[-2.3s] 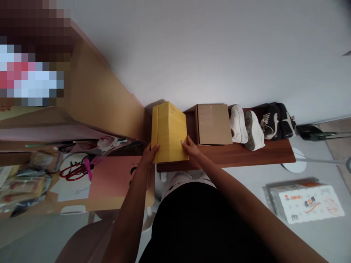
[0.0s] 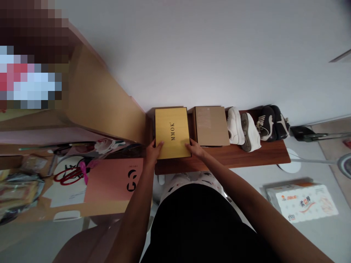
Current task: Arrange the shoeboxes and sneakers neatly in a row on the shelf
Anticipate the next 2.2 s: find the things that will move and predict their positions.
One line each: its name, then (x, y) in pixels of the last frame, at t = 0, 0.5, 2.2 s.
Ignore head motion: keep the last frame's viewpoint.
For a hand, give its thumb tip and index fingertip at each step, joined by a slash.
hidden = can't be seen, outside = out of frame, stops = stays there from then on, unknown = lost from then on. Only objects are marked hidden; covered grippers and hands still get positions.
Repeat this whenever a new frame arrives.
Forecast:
right hand: (184, 144)/(183, 140) (185, 144)/(183, 139) (223, 132)/(222, 131)

